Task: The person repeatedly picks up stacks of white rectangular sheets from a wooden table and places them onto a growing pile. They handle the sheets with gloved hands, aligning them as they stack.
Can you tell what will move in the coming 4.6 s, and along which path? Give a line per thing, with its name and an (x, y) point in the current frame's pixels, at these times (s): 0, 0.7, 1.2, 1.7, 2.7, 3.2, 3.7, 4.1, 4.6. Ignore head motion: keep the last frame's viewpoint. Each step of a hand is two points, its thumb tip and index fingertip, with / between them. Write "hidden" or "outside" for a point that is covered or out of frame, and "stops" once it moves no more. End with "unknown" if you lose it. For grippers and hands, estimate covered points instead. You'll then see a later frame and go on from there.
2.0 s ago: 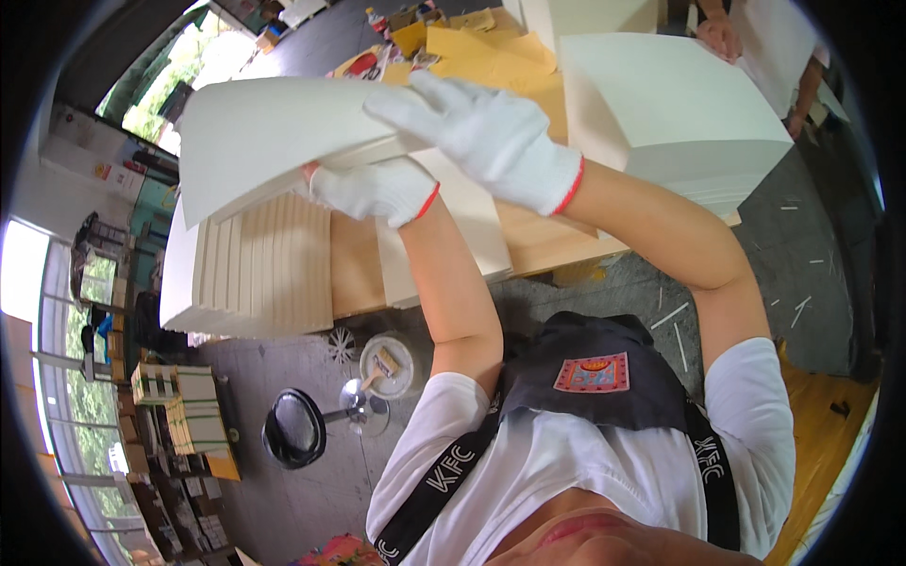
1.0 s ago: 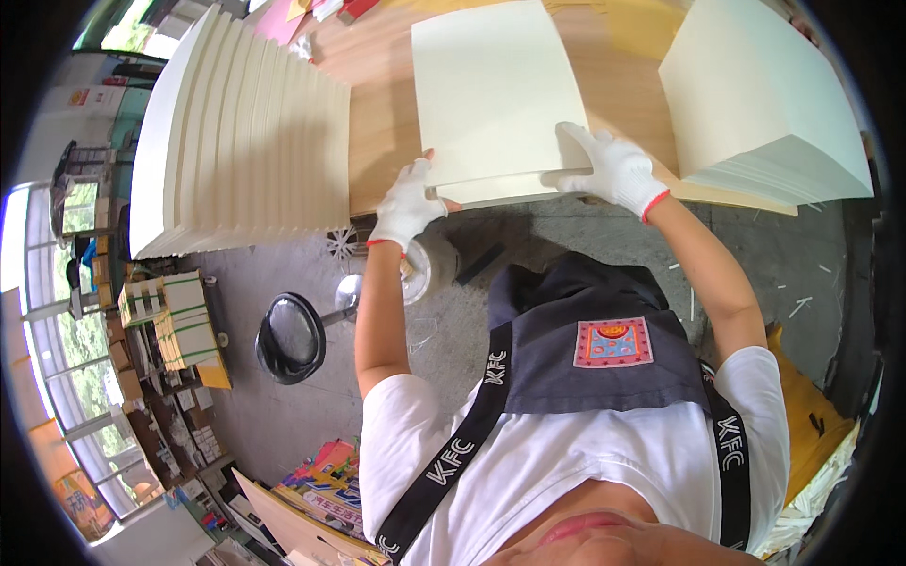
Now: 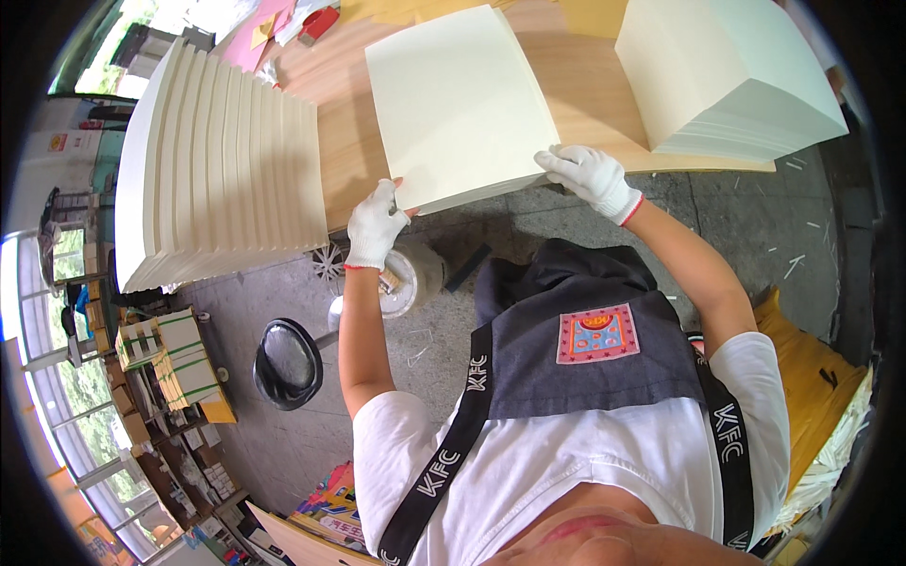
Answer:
bundle of white sheets: (460, 109) (485, 114) stops
bundle of white sheets: (757, 42) (757, 42) (757, 42) (757, 42) (764, 31) (760, 29) (768, 24) stops
left hand: (415, 211)/(395, 188) (390, 174)/(371, 159) (494, 37)/outside (811, 102)/(811, 69) (808, 94)/(805, 66) (809, 95)/(805, 65) (814, 93)/(820, 78) (802, 104)/(815, 86) (809, 93)/(825, 89)
right hand: (555, 177)/(537, 155) (563, 201)/(550, 165) (548, 207)/(533, 166) (668, 182)/(667, 157) (686, 173)/(682, 150) (785, 157)/(784, 138) unknown

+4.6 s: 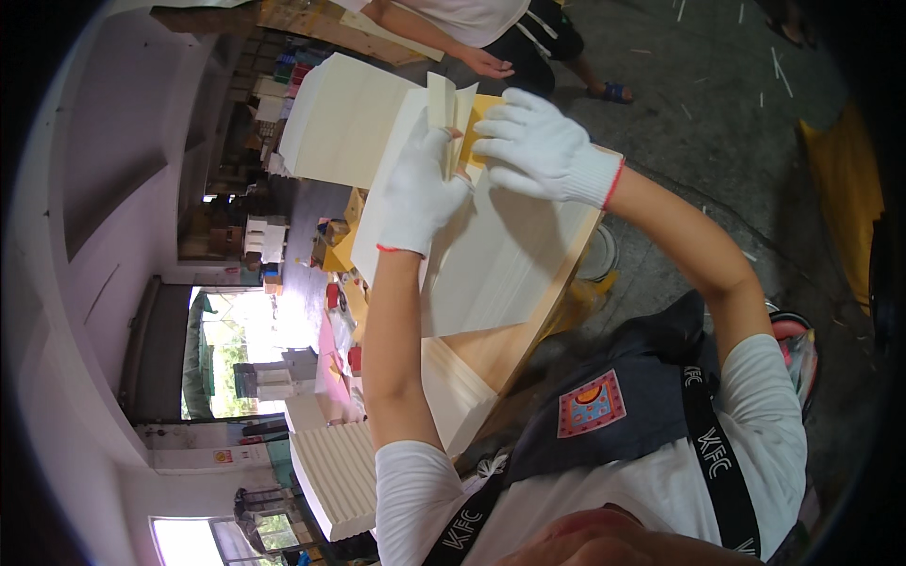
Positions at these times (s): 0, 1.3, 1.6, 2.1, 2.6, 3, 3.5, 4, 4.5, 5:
bundle of white sheets: (401, 191) (303, 368) (309, 430) (350, 445) (395, 425) (385, 440) (388, 439) (389, 439) (371, 398) (371, 398)
left hand: (464, 170)/(457, 128) (291, 383)/(286, 379) (310, 421)/(304, 416) (375, 441)/(367, 437) (426, 419)/(424, 423) (456, 451)/(433, 438) (456, 451)/(439, 441) (454, 452)/(438, 442) (424, 443)/(412, 430) (433, 202)/(428, 173)
right hand: (501, 171)/(489, 146) (441, 335)/(398, 287) (383, 390)/(341, 385) (388, 387)/(384, 364) (439, 375)/(447, 336) (477, 405)/(453, 380) (490, 392)/(459, 392) (490, 390)/(459, 392) (488, 394)/(463, 395) (517, 363)/(504, 338)

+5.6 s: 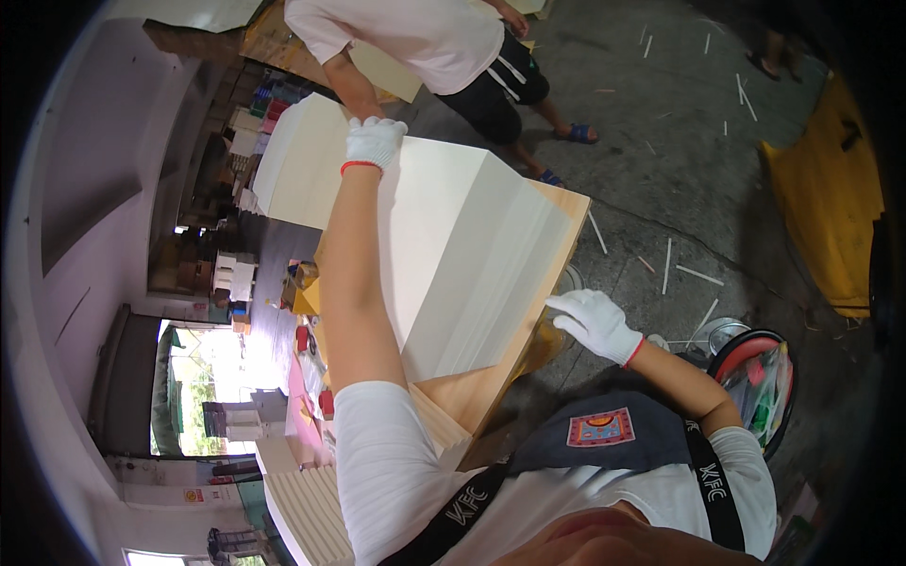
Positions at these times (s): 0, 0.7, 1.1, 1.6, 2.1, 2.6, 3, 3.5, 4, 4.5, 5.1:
bundle of white sheets: (398, 233) (368, 254) (348, 241) (365, 239) (391, 234) (394, 254) (335, 304) (302, 381) (308, 468) (366, 437) (395, 432)
left hand: (393, 135)/(396, 133) (428, 263)/(364, 224) (369, 282)/(347, 275) (365, 280)/(345, 276) (405, 281)/(375, 260) (425, 241)/(391, 213) (297, 263)/(296, 273) (283, 423)/(278, 403) (307, 482)/(298, 465) (364, 481)/(359, 476) (428, 492)/(408, 482)
right hand: (559, 322)/(553, 301) (348, 178)/(385, 189) (308, 201)/(343, 182) (415, 135)/(439, 116) (417, 174)/(401, 183) (414, 174)/(395, 179) (391, 187)/(377, 205) (417, 382)/(379, 337) (355, 450)/(319, 456) (366, 428)/(368, 401) (455, 444)/(424, 434)

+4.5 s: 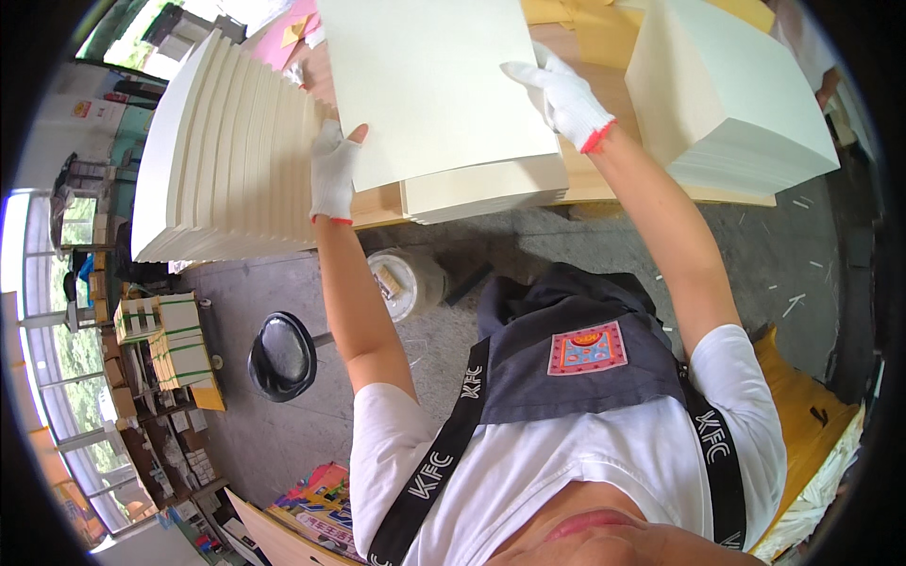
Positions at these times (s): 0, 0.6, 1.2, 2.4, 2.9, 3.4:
bundle of white sheets: (432, 82) (468, 111) (470, 118) (488, 153) stops
left hand: (370, 129)/(358, 118) (421, 213)/(406, 179) (418, 217)/(407, 193) (699, 91)/(701, 56) (796, 139)/(806, 114) (794, 126)/(796, 104)
right hand: (508, 69)/(517, 52) (552, 193)/(533, 148) (558, 194)/(538, 160) (566, 218)/(563, 179) (680, 218)/(687, 195) (696, 213)/(697, 191)

